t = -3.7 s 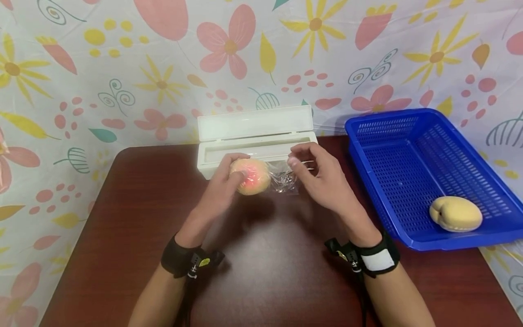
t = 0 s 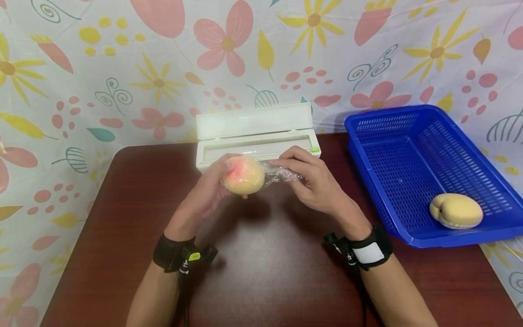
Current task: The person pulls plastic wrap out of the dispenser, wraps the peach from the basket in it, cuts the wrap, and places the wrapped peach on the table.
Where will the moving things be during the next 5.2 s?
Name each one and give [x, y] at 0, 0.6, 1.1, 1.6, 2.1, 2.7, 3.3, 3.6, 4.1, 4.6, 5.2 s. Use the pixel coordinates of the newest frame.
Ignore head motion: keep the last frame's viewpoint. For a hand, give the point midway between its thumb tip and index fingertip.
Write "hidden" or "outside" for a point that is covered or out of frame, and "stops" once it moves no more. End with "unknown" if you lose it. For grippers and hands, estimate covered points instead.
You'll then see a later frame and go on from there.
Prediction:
pink and yellow peach: [244, 175] [243, 177] [242, 175] [243, 174] [245, 173] [250, 172] [254, 170] [260, 171] [261, 173] [269, 172] [272, 178]
clear plastic wrap sheet: [275, 174] [274, 172] [271, 174] [270, 177] [265, 177] [254, 173] [254, 170] [260, 174] [260, 177] [270, 176] [272, 178]
left hand: [249, 163] [252, 164] [252, 161] [254, 161] [258, 160] [251, 158] [260, 161] [260, 156] [260, 158] [274, 167] [279, 172]
right hand: [288, 168] [291, 165] [291, 168] [285, 177] [281, 180] [275, 179] [275, 167] [275, 168] [272, 171] [280, 160] [285, 162]

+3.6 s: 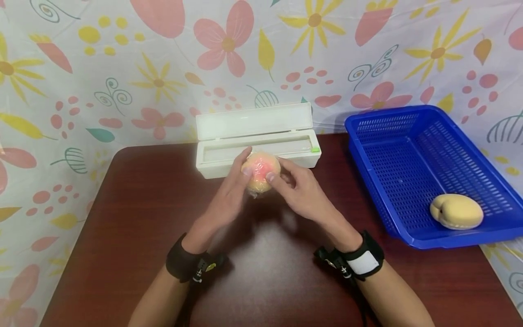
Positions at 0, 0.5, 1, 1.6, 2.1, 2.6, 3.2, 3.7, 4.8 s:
pink and yellow peach: [261, 172] [261, 174] [269, 173] [273, 178] [275, 183] [271, 194] [269, 197] [269, 199] [265, 200]
clear plastic wrap sheet: [261, 174] [260, 178] [270, 176] [273, 178] [275, 183] [271, 194] [269, 197] [269, 199] [265, 200]
left hand: [260, 157] [261, 158] [275, 168] [279, 173] [283, 179] [275, 173] [276, 178] [273, 181] [267, 183]
right hand: [275, 168] [272, 172] [281, 160] [285, 163] [288, 167] [279, 177] [279, 181] [279, 184] [274, 187]

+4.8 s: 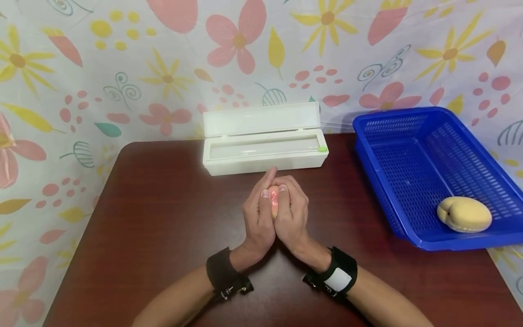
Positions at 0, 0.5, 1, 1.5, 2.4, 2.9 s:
pink and yellow peach: [275, 200] [281, 192] [285, 192] [278, 188] [270, 186] [269, 188]
clear plastic wrap sheet: [275, 200] [281, 193] [287, 195] [279, 189] [270, 186] [269, 188]
left hand: [277, 182] [288, 184] [294, 192] [289, 190] [279, 188] [279, 190]
right hand: [284, 186] [301, 170] [308, 167] [302, 165] [282, 185] [281, 188]

